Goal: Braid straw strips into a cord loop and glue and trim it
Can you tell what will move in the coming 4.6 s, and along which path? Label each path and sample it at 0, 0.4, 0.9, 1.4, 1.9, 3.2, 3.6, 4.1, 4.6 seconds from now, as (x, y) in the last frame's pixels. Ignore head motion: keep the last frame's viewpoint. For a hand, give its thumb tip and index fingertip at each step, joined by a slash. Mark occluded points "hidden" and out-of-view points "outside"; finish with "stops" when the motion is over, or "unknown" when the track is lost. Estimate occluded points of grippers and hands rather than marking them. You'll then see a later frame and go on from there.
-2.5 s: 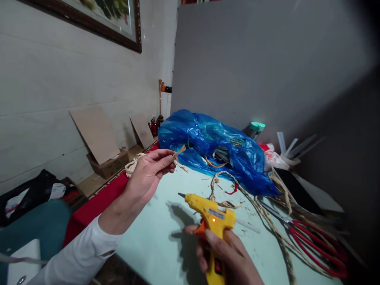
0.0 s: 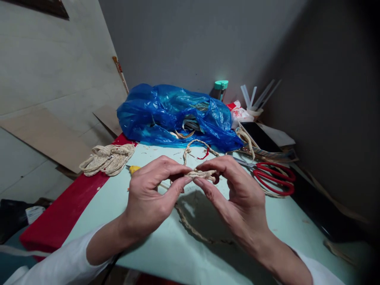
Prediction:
braided straw cord with coiled end: (193, 176) (183, 217) (180, 211) (178, 187) (178, 187) (182, 163) (186, 165) (189, 164) (191, 158)
short straw piece: (195, 174) (192, 176) (190, 173) (202, 161) (223, 143) hidden hidden hidden hidden
left hand: (187, 176)/(192, 172) (188, 177)/(191, 178) (187, 172)/(190, 175) (180, 155)/(184, 148) (182, 158)/(181, 165) (175, 138)/(174, 141) (178, 142)/(178, 144) (186, 149)/(186, 147) (199, 166)/(202, 167)
right hand: (197, 178)/(200, 173) (199, 177)/(203, 182) (196, 177)/(197, 177) (207, 165)/(206, 170) (222, 147)/(223, 152) (202, 183)/(202, 184) (202, 184)/(200, 182) (201, 183)/(203, 187) (204, 178)/(206, 183)

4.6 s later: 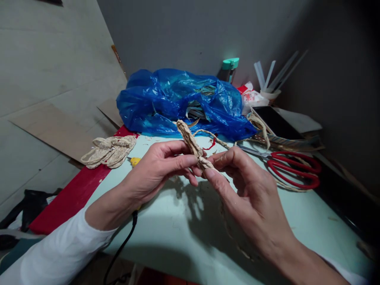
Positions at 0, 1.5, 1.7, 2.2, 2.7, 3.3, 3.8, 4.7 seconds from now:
braided straw cord with coiled end: (195, 147) (182, 146) (180, 145) (181, 145) (182, 145) (187, 147) (182, 148) (191, 160)
left hand: (204, 156)/(208, 158) (195, 153)/(193, 161) (193, 151)/(191, 159) (196, 153)/(193, 158) (193, 150)/(187, 156) (197, 160)/(196, 165) (191, 158)/(187, 164) (198, 176)/(196, 180)
right hand: (210, 170)/(213, 175) (203, 168)/(199, 162) (206, 168)/(198, 165) (205, 169)/(196, 167) (213, 155)/(209, 162) (197, 173)/(198, 184) (203, 181)/(194, 180) (204, 177)/(204, 183)

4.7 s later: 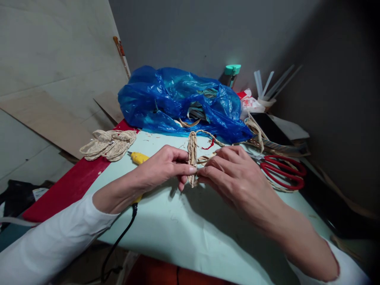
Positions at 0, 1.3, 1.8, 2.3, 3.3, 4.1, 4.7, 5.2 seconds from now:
braided straw cord with coiled end: (192, 157) (200, 179) (203, 173) (197, 177) (191, 164) (202, 146) (200, 147) (205, 153)
left hand: (199, 171)/(197, 176) (198, 197)/(198, 203) (205, 201)/(218, 192) unknown
right hand: (204, 173)/(204, 179) (208, 183)/(208, 192) (212, 181)/(208, 184) (212, 178)/(205, 172) (213, 172)/(201, 160) (225, 170)/(223, 150) (218, 167)/(212, 162) (221, 166)/(216, 144)

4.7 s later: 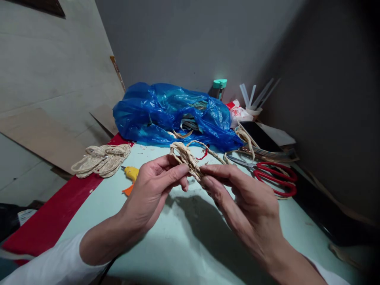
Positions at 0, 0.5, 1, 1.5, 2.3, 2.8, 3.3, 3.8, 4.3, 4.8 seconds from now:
braided straw cord with coiled end: (189, 162) (195, 168) (197, 173) (192, 172) (203, 172) (202, 177) (200, 177) (208, 177) (205, 177) (208, 179)
left hand: (193, 164)/(193, 165) (195, 169)/(195, 170) (199, 173)/(196, 170) (201, 181)/(199, 168) (185, 165)/(191, 157) (187, 169)/(187, 163) (187, 171)/(182, 172) (183, 166)/(185, 170) (192, 176)/(195, 168) (185, 175)/(195, 175)
right hand: (208, 181)/(201, 176) (211, 180)/(204, 158) (212, 179)/(200, 170) (203, 190)/(200, 176) (214, 180)/(209, 174) (206, 188)/(204, 180) (205, 188)/(204, 181) (210, 183)/(210, 178) (208, 186)/(206, 176) (207, 188)/(202, 172)

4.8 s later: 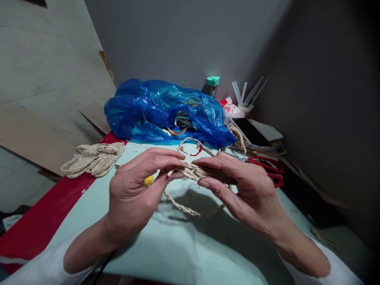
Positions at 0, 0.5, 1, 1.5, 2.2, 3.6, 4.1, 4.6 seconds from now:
braided straw cord with coiled end: (201, 173) (180, 190) (191, 204) stops
red-handled scissors: (266, 169) (266, 169) (266, 169) (266, 169) (266, 169) (250, 165) (261, 163) (260, 184)
short straw piece: hidden (177, 167) (182, 180) (188, 189) (183, 185) (182, 167) (179, 158) (179, 159)
left hand: (179, 169)/(188, 168) (174, 170)/(176, 163) (184, 180)/(189, 177) (184, 182)/(189, 184) (194, 181)/(189, 189) (182, 167)/(182, 175) (177, 159)/(179, 166) (180, 161)/(180, 163)
right hand: (200, 181)/(196, 166) (191, 190)/(190, 193) (193, 187)/(192, 188) (189, 191)/(194, 213) (182, 196)/(185, 215) (258, 167)/(255, 168) (262, 169)/(260, 161) (230, 195)/(229, 170)

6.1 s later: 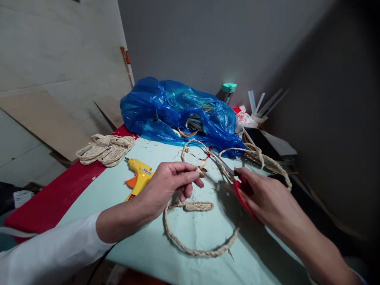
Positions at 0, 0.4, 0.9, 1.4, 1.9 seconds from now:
braided straw cord with coiled end: (196, 207) (196, 207) (196, 207) (211, 179) (161, 159)
red-handled scissors: (236, 184) (253, 173) (264, 177) (281, 183) (281, 183)
short straw piece: (199, 170) (195, 169) (193, 160) (181, 162) hidden
left hand: (203, 173)/(203, 179) (198, 166)/(199, 177) (195, 161)/(194, 161) (194, 168)/(192, 163) (173, 142)/(164, 148)
right hand: (235, 185)/(234, 184) (256, 175)/(255, 172) (236, 179)/(233, 180) (211, 190)/(215, 194) (228, 213)/(230, 175)

